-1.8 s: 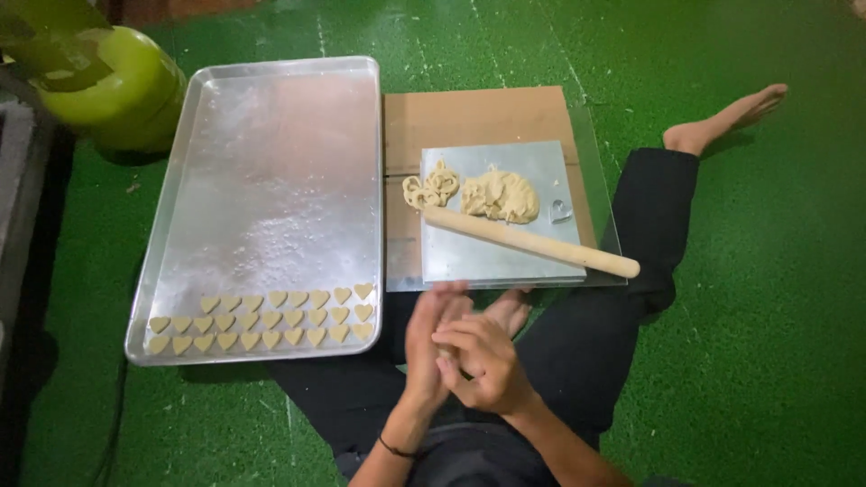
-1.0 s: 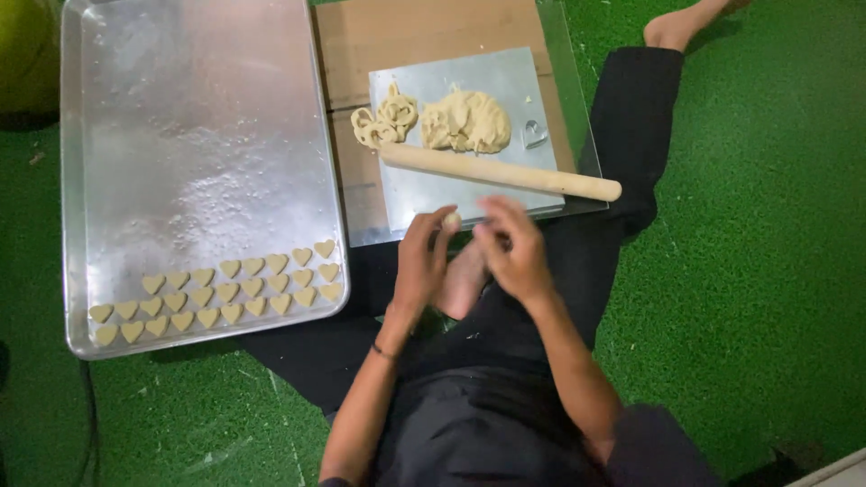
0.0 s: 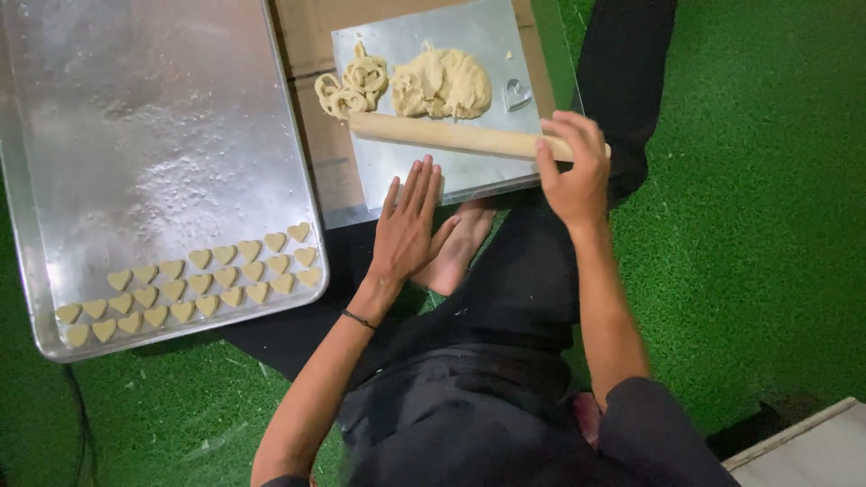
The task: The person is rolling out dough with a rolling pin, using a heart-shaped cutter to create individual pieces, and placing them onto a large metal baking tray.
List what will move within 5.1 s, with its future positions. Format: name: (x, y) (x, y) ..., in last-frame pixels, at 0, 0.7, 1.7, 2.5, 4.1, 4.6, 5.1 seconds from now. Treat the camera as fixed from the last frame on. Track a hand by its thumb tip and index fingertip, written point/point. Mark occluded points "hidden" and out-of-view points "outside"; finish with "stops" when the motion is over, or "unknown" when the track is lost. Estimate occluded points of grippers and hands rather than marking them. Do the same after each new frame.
wooden rolling pin: (480, 139) (485, 157) (473, 158) (468, 148) (466, 170) (465, 169) (463, 141)
left hand: (460, 214)/(439, 167) (419, 149)/(403, 132) (400, 145)/(364, 105) (391, 131)/(341, 93) (389, 163)/(347, 129) (392, 167)/(347, 135) (373, 113)/(327, 81)
right hand: (539, 138)/(539, 123) (554, 100)/(564, 126) (531, 102)/(540, 63) (524, 95)/(542, 49) (533, 102)/(543, 68) (529, 109)/(538, 77) (522, 54)/(537, 29)

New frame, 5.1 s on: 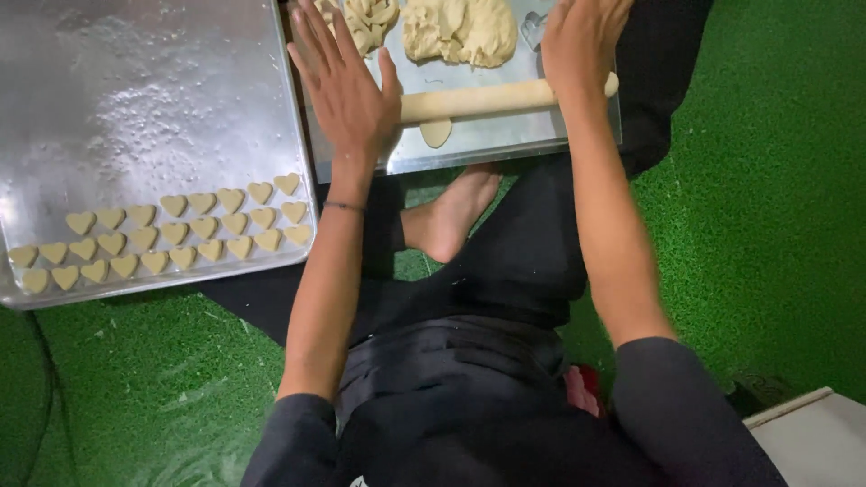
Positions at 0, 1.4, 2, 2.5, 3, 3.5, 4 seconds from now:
wooden rolling pin: (487, 99) (493, 212) (493, 213) (492, 213) (503, 191) (505, 130) (511, 117)
small piece of dough: (436, 130) (434, 146) (468, 137) (463, 130) (465, 124) stops
left hand: (386, 56)/(334, 11) (439, 217)/(424, 195) (440, 220)/(424, 195) (439, 218)/(424, 195) (435, 208)/(419, 179) (448, 139)/(400, 92) (422, 112)/(396, 73)
right hand: outside (442, 136)/(440, 137) (478, 133)/(487, 129) (482, 124)/(484, 120) (559, 121)/(563, 121) (570, 57)/(573, 59) (561, 53)/(570, 32)

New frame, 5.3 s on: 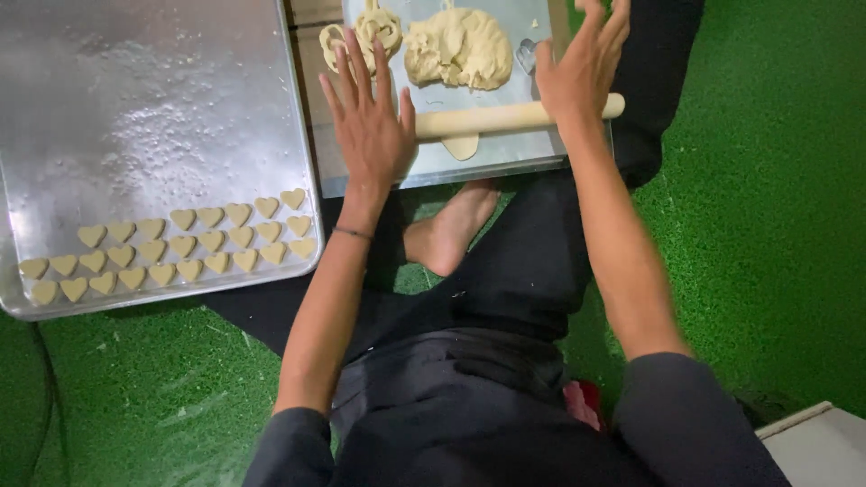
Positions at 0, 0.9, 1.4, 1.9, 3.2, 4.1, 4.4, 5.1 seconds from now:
wooden rolling pin: (495, 119) (486, 140) (491, 192) (483, 193) stops
heart-shaped metal cutter: (528, 55) (528, 55) (538, 66) (455, 137) (505, 119) (494, 142) (459, 134) (455, 137)
left hand: (406, 92)/(378, 43) (422, 153)/(396, 121) (414, 205)/(412, 185) (426, 209)/(420, 187) stops
right hand: (547, 44)/(587, 4) (546, 88)/(583, 54) (532, 80)/(540, 50) (449, 150)/(459, 120) (526, 106)/(511, 107) (495, 148)/(493, 123) (471, 155)/(465, 116) (461, 153)/(462, 125)

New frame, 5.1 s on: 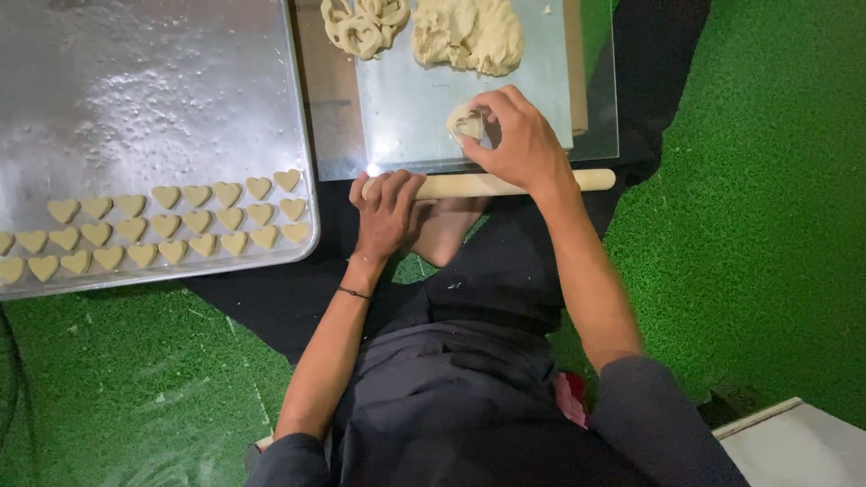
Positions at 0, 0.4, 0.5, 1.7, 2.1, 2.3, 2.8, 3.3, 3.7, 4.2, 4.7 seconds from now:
wooden rolling pin: (489, 184) (488, 183) (488, 184) (514, 111) (513, 102) (510, 96) (504, 111) stops
left hand: (428, 197)/(420, 173) (425, 196)/(418, 173) (425, 195)/(418, 173) (435, 113)/(411, 106) (408, 85)/(404, 99) (408, 84)/(404, 98) (410, 84)/(405, 92) (411, 79)/(404, 98) (410, 80)/(403, 96) (411, 81)/(403, 97) (410, 72)/(400, 90)
right hand: (469, 140)/(473, 111) (465, 135)/(478, 110) (464, 135)/(479, 110) (575, 54)/(568, 49) (577, 64)/(585, 80) (580, 62)/(587, 77) (581, 54)/(587, 74) (578, 50)/(583, 60) (578, 47)/(582, 64) (581, 52)/(573, 51) (576, 54)/(566, 48)

